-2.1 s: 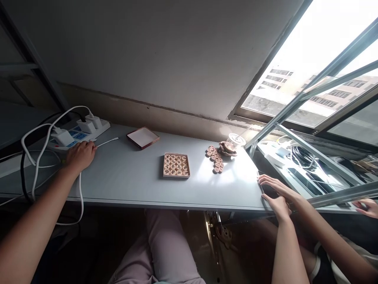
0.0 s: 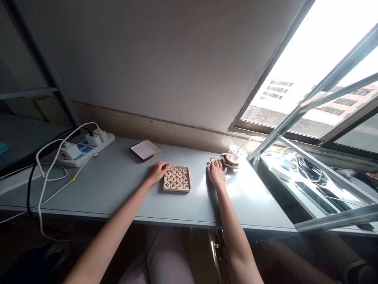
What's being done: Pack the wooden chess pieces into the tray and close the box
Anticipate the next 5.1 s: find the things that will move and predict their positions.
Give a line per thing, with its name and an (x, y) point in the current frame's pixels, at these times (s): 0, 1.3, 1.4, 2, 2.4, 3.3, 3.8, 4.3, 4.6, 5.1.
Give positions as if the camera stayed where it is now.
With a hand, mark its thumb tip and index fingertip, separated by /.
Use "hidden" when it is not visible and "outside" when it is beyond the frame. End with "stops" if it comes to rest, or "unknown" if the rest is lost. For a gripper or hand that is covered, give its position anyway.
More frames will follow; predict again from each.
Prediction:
round wooden chess piece: hidden hidden hidden hidden hidden (199, 170) (188, 169) stops
round wooden chess piece: hidden hidden hidden hidden hidden hidden hidden hidden (202, 168) (170, 171)
left hand: (169, 167)/(170, 167) (169, 171)/(164, 175) stops
right hand: (210, 166)/(209, 161) (198, 165)/(197, 161) (208, 166)/(207, 163) (189, 168)/(190, 166) (182, 169)/(182, 165) (200, 168)/(198, 168) (187, 170)/(187, 168) (209, 172)/(212, 165) (205, 173)/(200, 166) (173, 174)/(171, 170)

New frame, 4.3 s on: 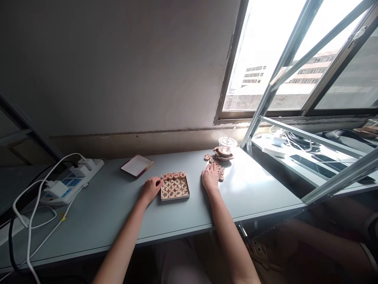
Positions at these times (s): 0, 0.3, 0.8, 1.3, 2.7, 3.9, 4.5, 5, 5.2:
round wooden chess piece: hidden (198, 169) (165, 181) stops
round wooden chess piece: hidden hidden hidden hidden hidden (186, 179) (176, 180) stops
round wooden chess piece: hidden hidden hidden hidden hidden hidden hidden (192, 182) (184, 179)
right hand: (205, 171)/(206, 163) (201, 173)/(195, 168) (168, 183)/(166, 180) (197, 169)/(196, 162) (175, 179)/(176, 178) (186, 179)/(188, 178) (202, 174)/(201, 173) (193, 182)/(192, 180) (184, 181)/(182, 179)

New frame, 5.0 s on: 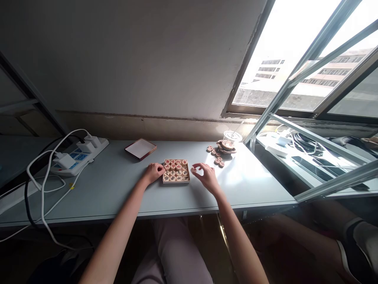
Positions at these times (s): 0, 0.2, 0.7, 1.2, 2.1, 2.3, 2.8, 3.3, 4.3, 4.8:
round wooden chess piece: (193, 170) (186, 166) stops
round wooden chess piece: hidden hidden hidden (187, 170) (167, 172) stops
round wooden chess piece: hidden hidden hidden hidden (213, 169) (183, 173) (175, 171) stops
round wooden chess piece: hidden hidden hidden hidden hidden hidden hidden (216, 163) (179, 171) (179, 171)
right hand: (195, 169)/(194, 168) (186, 168)/(184, 166) (214, 164)/(214, 158) (184, 171)/(183, 170) (210, 169)/(210, 168) (182, 173)/(181, 171) (178, 171)/(177, 169) (216, 164)/(213, 163) (209, 159)/(209, 153) (210, 165)/(209, 166)

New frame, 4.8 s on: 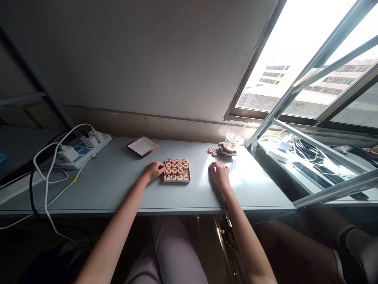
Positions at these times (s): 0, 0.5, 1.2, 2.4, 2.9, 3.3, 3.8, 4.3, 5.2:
round wooden chess piece: (213, 166) (187, 172) stops
round wooden chess piece: hidden hidden hidden (204, 174) (204, 174) (204, 174) (202, 175) (178, 175) (174, 176)
right hand: (211, 166)/(209, 167) (186, 172)/(185, 170) (206, 160)/(204, 153) (173, 176)/(171, 173) (177, 176)/(175, 175) (172, 176)/(170, 177) (201, 177)/(201, 176) (177, 176)/(178, 175) (196, 171)/(195, 165)

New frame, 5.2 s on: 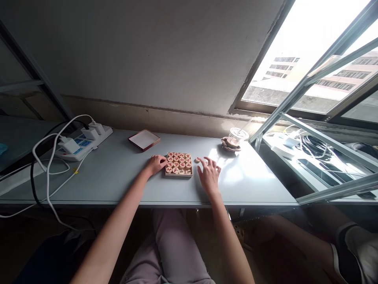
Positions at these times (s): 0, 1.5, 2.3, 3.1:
cardboard box lid: (144, 140) (144, 140) (146, 138) (181, 160)
left hand: (167, 162)/(166, 167) (168, 161)/(165, 167) (153, 149)/(149, 141) (167, 163)/(165, 155)
right hand: (199, 166)/(197, 160) (196, 165)/(196, 164) (196, 173)/(193, 168) (179, 177)/(180, 163)

